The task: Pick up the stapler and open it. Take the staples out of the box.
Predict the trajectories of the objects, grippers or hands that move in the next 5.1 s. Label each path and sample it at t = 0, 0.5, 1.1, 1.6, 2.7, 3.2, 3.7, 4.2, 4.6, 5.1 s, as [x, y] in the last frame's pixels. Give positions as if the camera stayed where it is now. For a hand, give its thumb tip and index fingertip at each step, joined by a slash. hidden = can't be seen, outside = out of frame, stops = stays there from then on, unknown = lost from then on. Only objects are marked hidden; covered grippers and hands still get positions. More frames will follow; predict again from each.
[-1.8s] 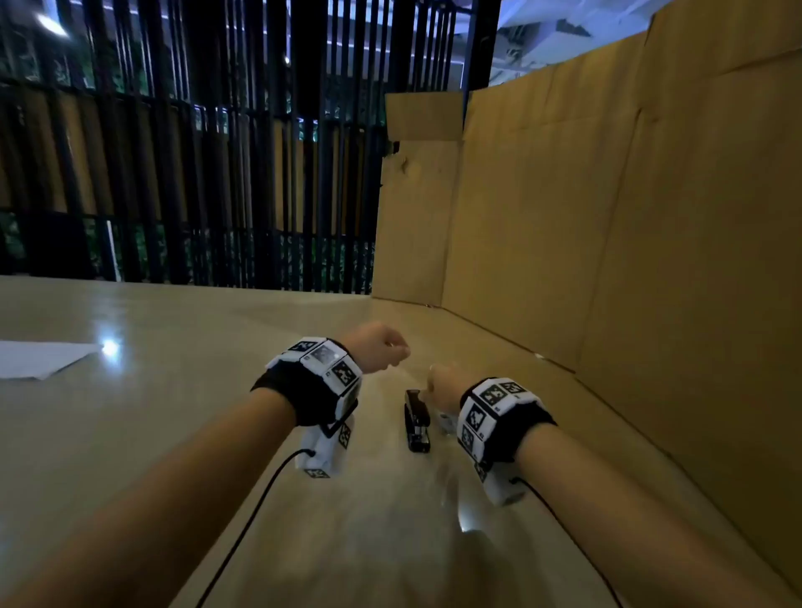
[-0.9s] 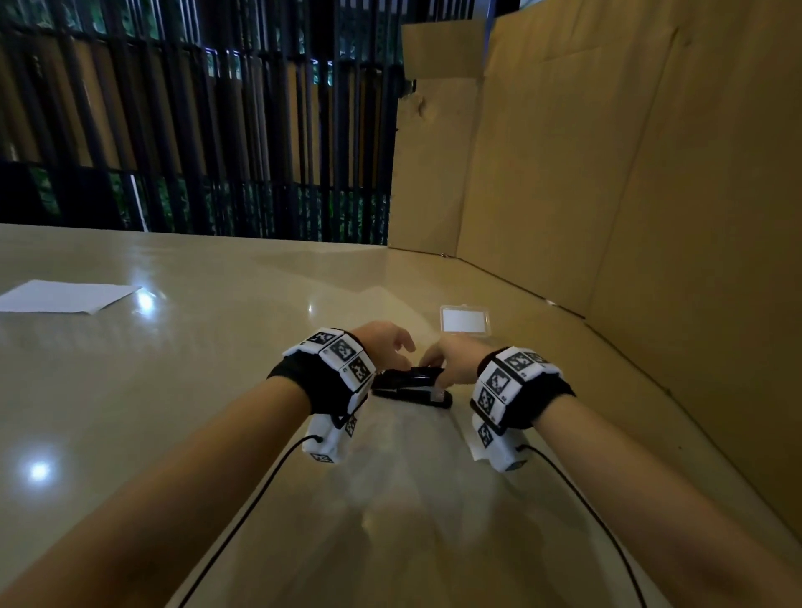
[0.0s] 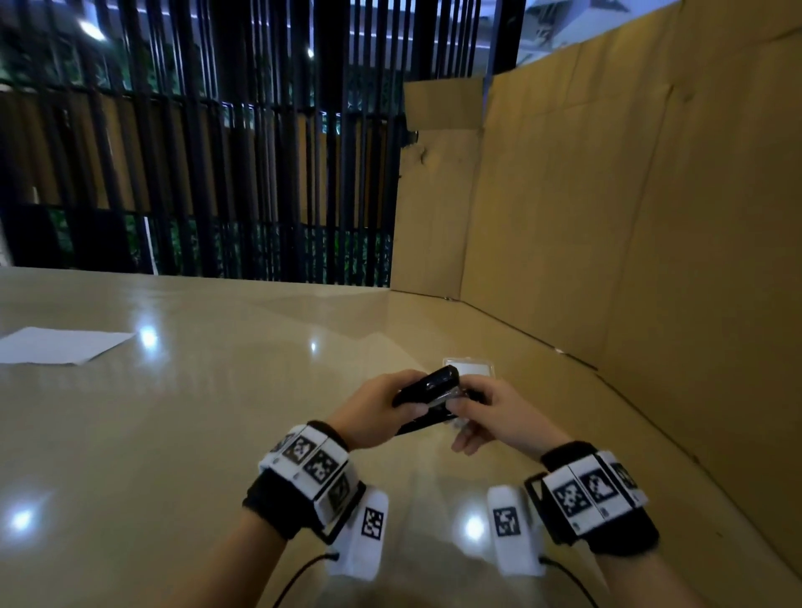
black stapler: [427, 399] [421, 402] [398, 375] [401, 372] [343, 370] [338, 369] [345, 371] [348, 373] [346, 372] [345, 360]
strip of staples: hidden hidden hidden hidden hidden hidden hidden hidden [451, 378] [452, 350]
left hand: [424, 404]/[436, 382] [420, 394]/[423, 372] [361, 344]/[372, 337] [363, 353]/[385, 351] [332, 351]/[351, 362] [327, 351]/[346, 363] [334, 353]/[352, 364] [338, 356]/[356, 365] [336, 354]/[354, 364] [336, 343]/[355, 349]
right hand: [445, 403]/[436, 393] [460, 409]/[447, 402] [466, 395]/[456, 380] [466, 402]/[457, 385] [486, 381]/[481, 385] [461, 405]/[467, 405] [465, 411]/[462, 409] [464, 407]/[466, 411] [456, 382]/[458, 382] [460, 349]/[445, 348]

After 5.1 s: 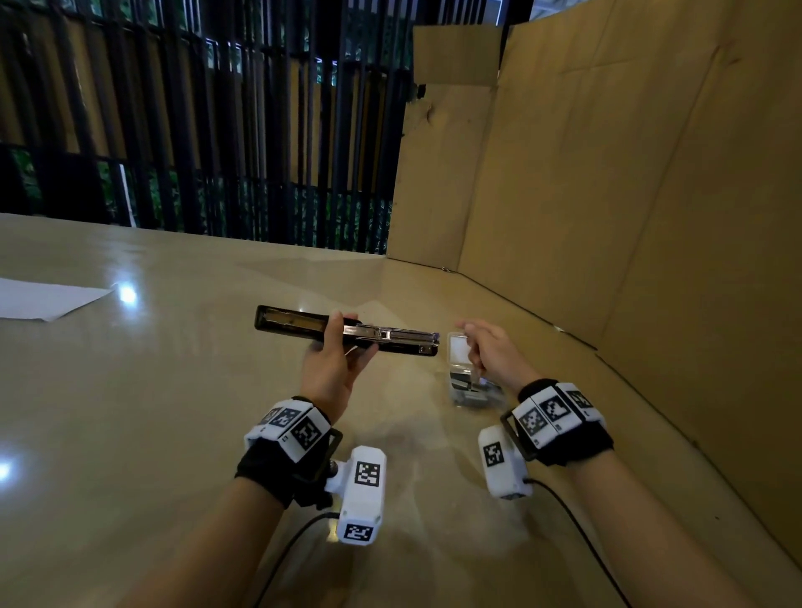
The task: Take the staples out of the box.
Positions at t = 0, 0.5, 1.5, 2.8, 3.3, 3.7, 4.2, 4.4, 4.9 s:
black stapler: [348, 331] [356, 317] [348, 314] [336, 314] [340, 318] stops
strip of staples: [460, 325] [424, 330] [401, 340] [389, 334] [392, 337] stops
left hand: [338, 312]/[360, 319] [348, 296]/[370, 303] [340, 286]/[362, 297] [326, 289]/[347, 303] [329, 291]/[349, 305] stops
right hand: [469, 324]/[452, 322] [422, 336]/[409, 316] [420, 358]/[417, 333] [463, 381]/[463, 384] [468, 371]/[473, 371] [476, 380]/[470, 372] [469, 381]/[465, 370] [466, 380]/[465, 375] [459, 385]/[463, 384]

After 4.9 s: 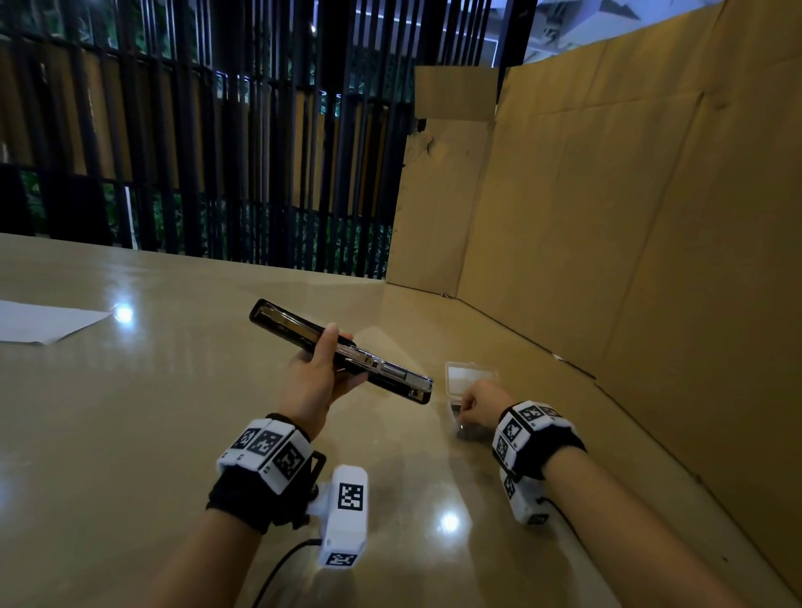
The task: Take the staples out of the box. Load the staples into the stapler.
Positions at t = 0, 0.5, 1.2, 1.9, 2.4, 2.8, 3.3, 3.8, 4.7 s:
black stapler: [342, 351] [346, 353] [350, 355] [350, 354] [350, 355] [350, 356] [343, 358] [346, 361] [350, 366]
strip of staples: hidden hidden hidden hidden hidden [480, 384] [450, 366] [438, 357] [426, 361]
right hand: [459, 415]/[462, 414] [459, 423]/[461, 415] [459, 418]/[458, 415] [466, 393]/[466, 410] [472, 401]/[463, 397] [475, 392]/[472, 375] [450, 361]/[451, 370] [436, 350]/[445, 360] [429, 355]/[422, 359]

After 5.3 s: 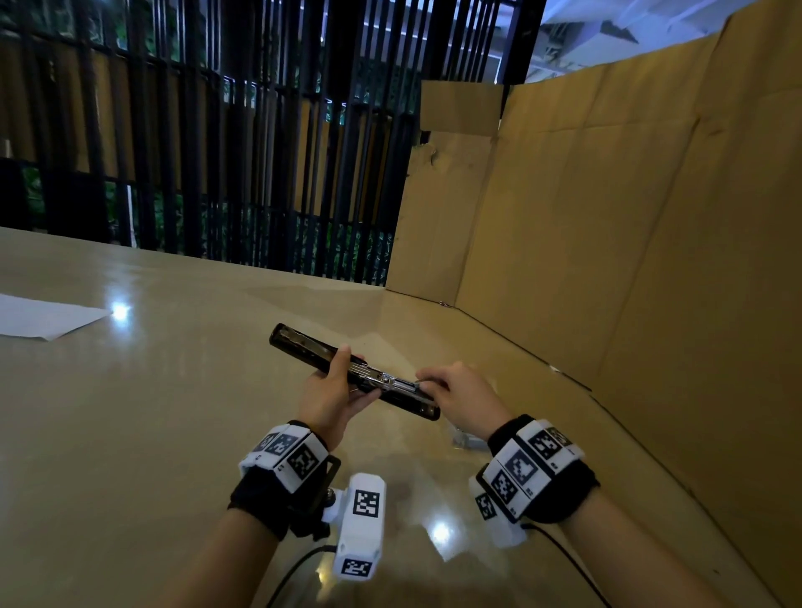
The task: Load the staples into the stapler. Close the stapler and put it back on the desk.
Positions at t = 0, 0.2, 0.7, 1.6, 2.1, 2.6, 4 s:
black stapler: [356, 371] [357, 371] [362, 371] [364, 375] [370, 369] [361, 366] [411, 377]
left hand: [348, 343]/[366, 358] [350, 343]/[368, 355] [356, 342]/[373, 355] [358, 345]/[375, 360] [360, 339]/[379, 354] [343, 336]/[360, 350] [384, 368]/[393, 351]
right hand: [420, 377]/[411, 372] [423, 380]/[416, 386] [409, 387]/[406, 378] [407, 396]/[406, 381] [421, 361]/[410, 386] [424, 401]/[420, 373] [427, 401]/[436, 352]

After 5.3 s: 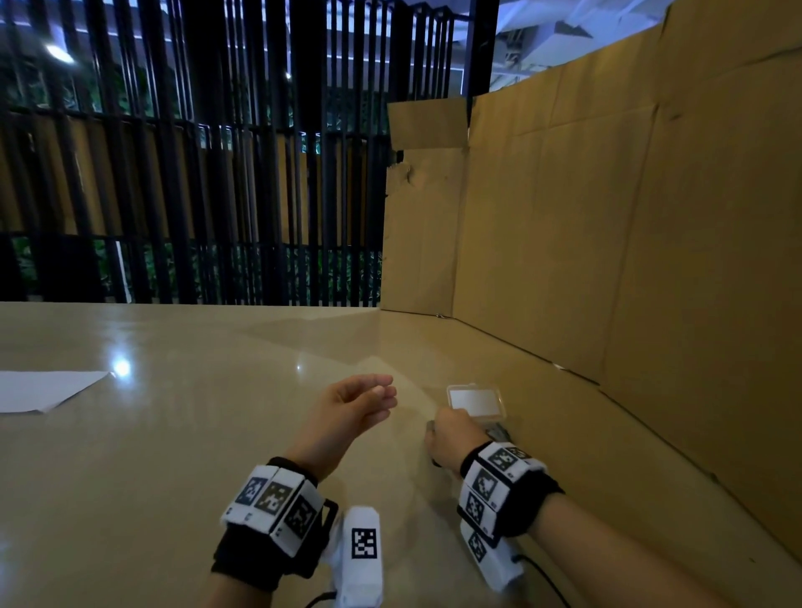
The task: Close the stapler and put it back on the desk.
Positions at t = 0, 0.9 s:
right hand: [431, 427]/[439, 433] [426, 463]/[423, 426]

